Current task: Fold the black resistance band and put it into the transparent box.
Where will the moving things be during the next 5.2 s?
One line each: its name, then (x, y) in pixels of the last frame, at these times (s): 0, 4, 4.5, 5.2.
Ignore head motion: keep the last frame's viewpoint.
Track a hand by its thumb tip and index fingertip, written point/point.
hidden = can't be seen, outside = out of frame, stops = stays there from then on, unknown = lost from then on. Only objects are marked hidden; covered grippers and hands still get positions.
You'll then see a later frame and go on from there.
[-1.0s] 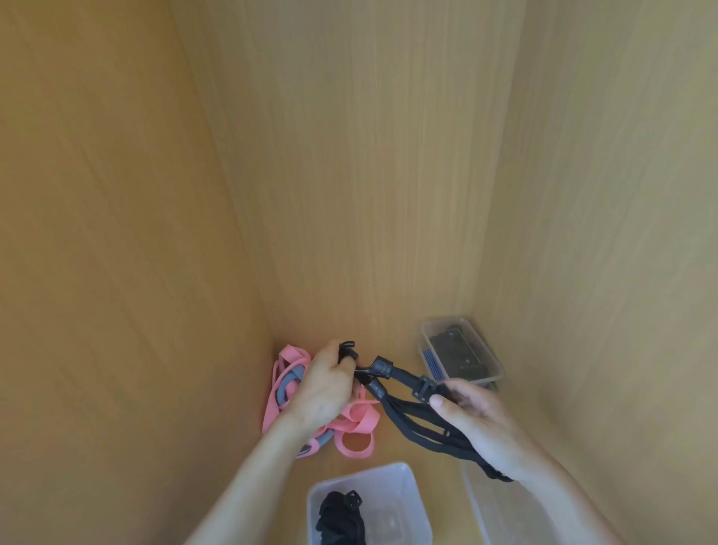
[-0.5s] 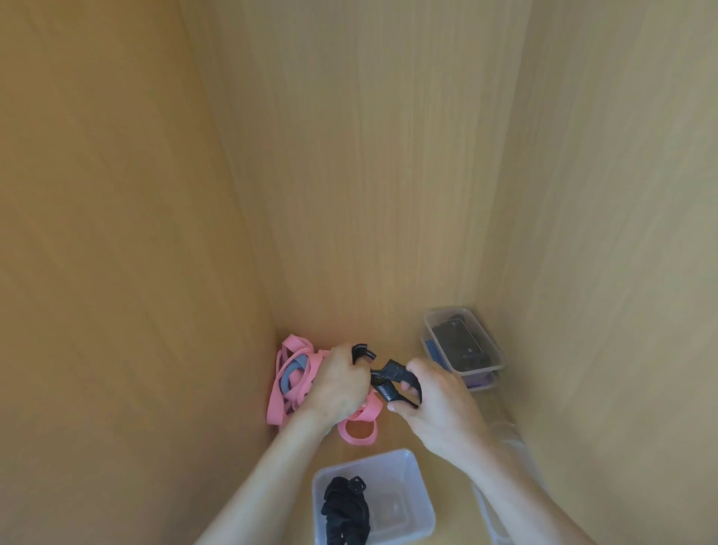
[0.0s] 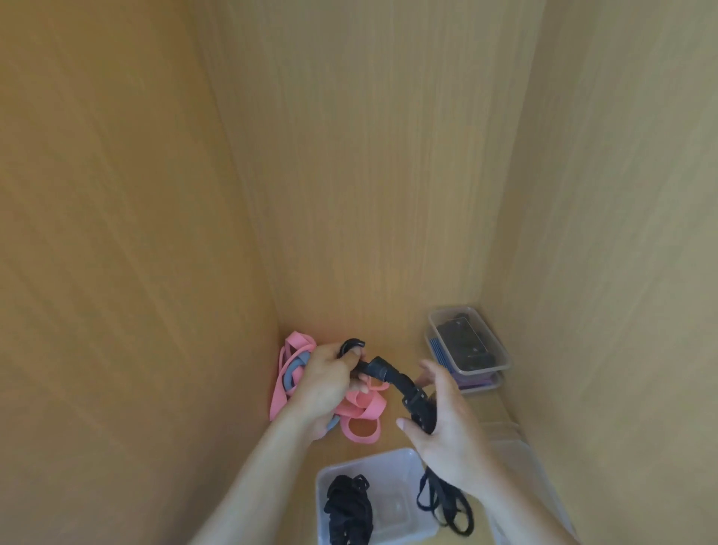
black resistance band: (413, 398) (422, 417) (414, 399) (416, 403)
left hand: (353, 350)/(366, 359) (412, 420)/(427, 434) (404, 404)/(417, 409) (404, 400)/(397, 406)
right hand: (395, 418)/(409, 375) (432, 391)/(426, 392) (434, 389)/(420, 399) (420, 416)/(426, 440)

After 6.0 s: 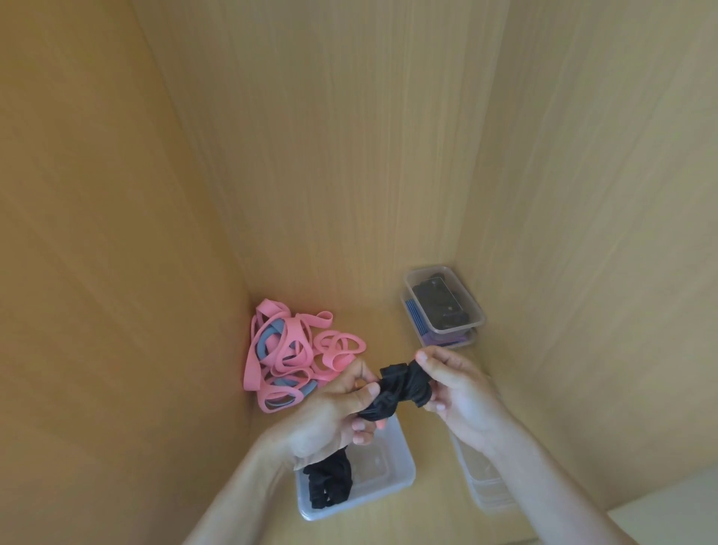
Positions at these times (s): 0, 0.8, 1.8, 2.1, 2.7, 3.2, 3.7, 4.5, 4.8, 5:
black resistance band: (398, 388) (357, 414) (363, 456) (365, 456) (390, 450) stops
transparent plastic box: (357, 470) (357, 470) (355, 451) (359, 449) (381, 442) (395, 440) (381, 453) stops
transparent plastic lid: (485, 474) (485, 474) (485, 474) (485, 474) (485, 437) (483, 435) (384, 412) (367, 442) (368, 446) (373, 445)
left hand: (379, 388)/(368, 394) (335, 385)/(343, 394) (361, 472)/(354, 426) (374, 486)/(355, 425) (383, 479)/(369, 419) (399, 479)/(382, 415) (343, 408)/(353, 401) (343, 446)/(328, 408) (338, 450)/(323, 411) (335, 460)/(343, 401)
right hand: (413, 360)/(411, 371) (375, 421)/(376, 401) (360, 464)/(376, 450) (362, 463)/(380, 437) (457, 458)/(476, 457) (480, 461)/(484, 455) (450, 422)/(446, 428) (414, 402)/(414, 392) (416, 412)/(416, 400) (415, 412)/(410, 386)

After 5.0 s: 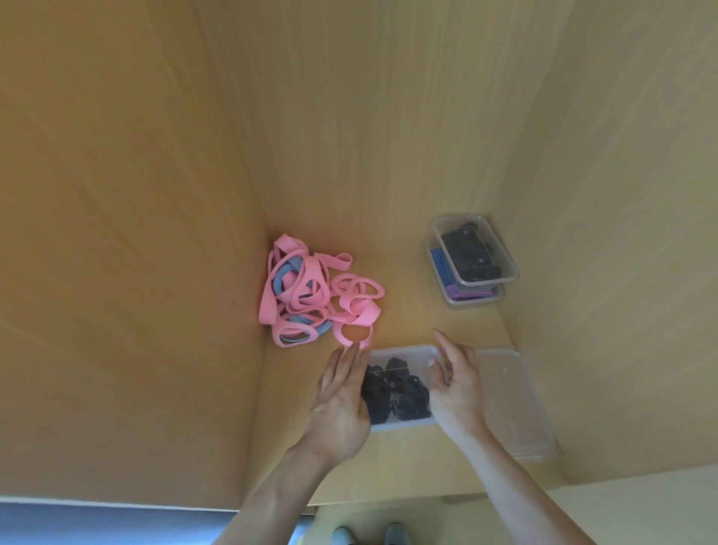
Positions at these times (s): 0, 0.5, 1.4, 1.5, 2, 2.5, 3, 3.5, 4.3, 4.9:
black resistance band: (407, 391) (407, 391) (399, 400) (398, 396) (402, 370) (404, 360) (404, 361) (389, 342) hidden hidden
transparent plastic box: (396, 390) (401, 393) (387, 391) (384, 388) (383, 366) (389, 357) (392, 351) (372, 330) (485, 228) (491, 227)
transparent plastic lid: (396, 384) (401, 387) (387, 385) (384, 381) (384, 355) (391, 340) (396, 326) (375, 314) (493, 219) (496, 221)
left hand: (349, 395)/(360, 341) (388, 396)/(366, 347) (360, 380)/(346, 337) (357, 379)/(340, 342) (371, 383)/(346, 329) (375, 361)/(358, 315) (374, 345)/(361, 304) (340, 308)/(355, 298) (329, 319)/(345, 316) (330, 355)/(342, 336)
right hand: (433, 359)/(430, 334) (442, 362)/(426, 348) (381, 432)/(389, 350) (380, 425)/(387, 349) (385, 388)/(401, 325) (388, 373)/(406, 315) (393, 354)/(403, 311) (384, 395)/(384, 301) (472, 268)/(476, 222) (469, 265)/(481, 228)

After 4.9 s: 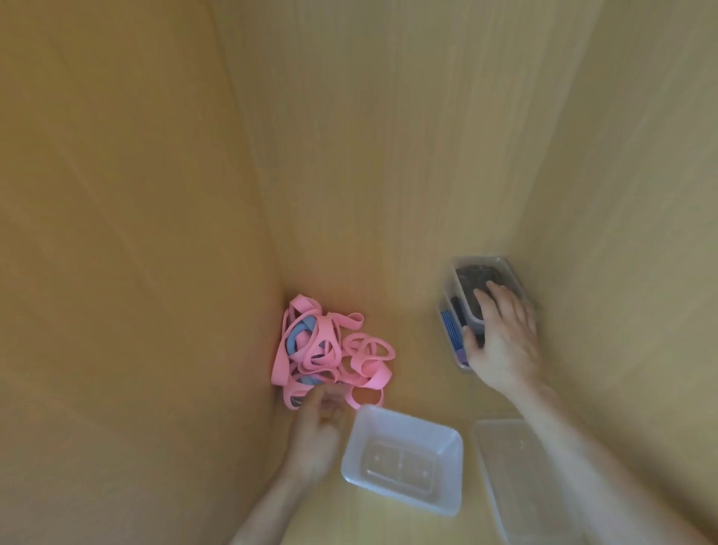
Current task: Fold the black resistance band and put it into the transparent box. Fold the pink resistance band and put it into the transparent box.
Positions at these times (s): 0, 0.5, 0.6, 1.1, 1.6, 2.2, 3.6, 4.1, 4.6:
transparent plastic box: (403, 460) (397, 457) (393, 459) (396, 443) stops
pink resistance band: (305, 384) (305, 384) (305, 384) (305, 384) (309, 390) (314, 364) (319, 309) (318, 272) (327, 246)
pink resistance band: (369, 369) (369, 369) (369, 369) (369, 369) (386, 353) (364, 350) (381, 333) (390, 278) (371, 235)
left hand: (337, 415)/(349, 397) (347, 452)/(361, 411) (341, 458)/(355, 415) (302, 411)/(314, 400) (296, 406)/(295, 395) (294, 369)/(297, 351) (288, 257)/(294, 262) (293, 190)/(301, 196) (292, 125)/(323, 119)
right hand: (469, 330)/(479, 295) (438, 440)/(417, 419) (432, 441)/(410, 420) (398, 420)/(393, 415) (387, 394)/(379, 396) (372, 381)/(371, 387) (366, 289)/(362, 276) (369, 192)/(367, 178) (356, 131)/(355, 117)

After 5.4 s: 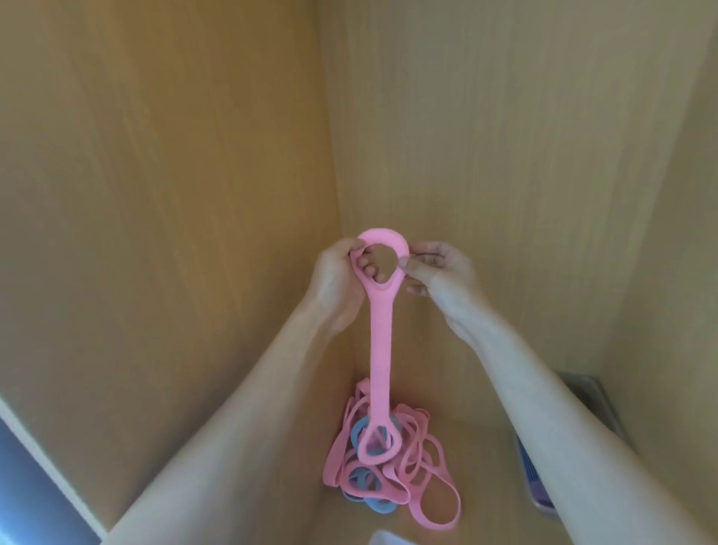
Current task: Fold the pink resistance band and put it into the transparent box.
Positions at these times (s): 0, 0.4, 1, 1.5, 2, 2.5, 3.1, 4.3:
pink resistance band: (380, 348) (370, 360) (376, 376) (368, 365) (378, 365) (362, 369) (380, 344) (395, 292)
pink resistance band: (383, 348) (373, 360) (377, 377) (369, 366) (379, 365) (364, 369) (383, 344) (395, 292)
pink resistance band: (379, 485) (379, 485) (379, 485) (364, 467) (373, 453) (390, 387) (386, 338) (390, 281)
left hand: (362, 249)/(368, 250) (361, 270)/(371, 277) (372, 284)/(381, 291) (365, 279)/(372, 286) (364, 280)/(374, 288) (352, 270)/(360, 278) (346, 234)/(366, 236) (411, 302)/(415, 284)
right hand: (398, 261)/(407, 251) (435, 416)/(429, 418) (447, 482)/(447, 486) (368, 491)/(369, 490) (385, 431)/(382, 443) (404, 312)/(395, 317) (394, 250)/(387, 254) (392, 177)/(392, 181)

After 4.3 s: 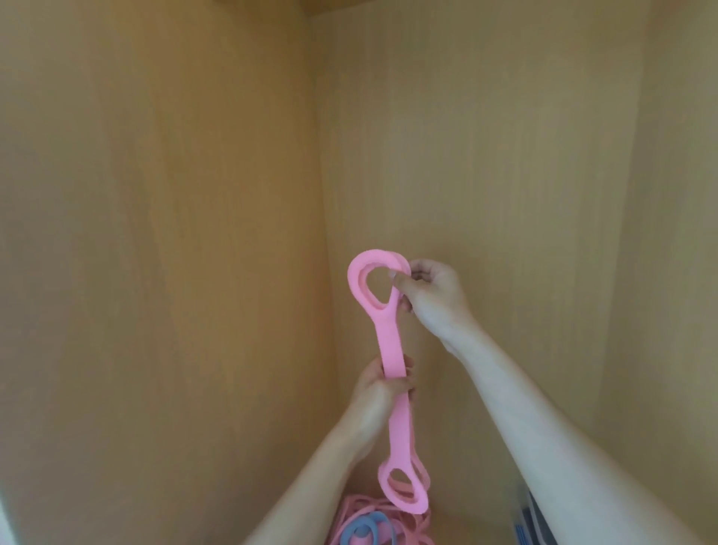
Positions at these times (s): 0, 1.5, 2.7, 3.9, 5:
pink resistance band: (396, 380) (393, 457) (407, 470) outside outside
pink resistance band: (396, 380) (393, 457) (407, 470) outside outside
pink resistance band: (396, 380) (393, 457) (407, 470) outside outside
left hand: (411, 390)/(414, 370) (413, 401)/(419, 412) (426, 395)/(424, 407) outside/(387, 482) outside/(377, 509)
right hand: (392, 273)/(392, 277) (419, 481)/(411, 497) (401, 482)/(399, 473) (395, 541)/(386, 527) (398, 538)/(384, 539)

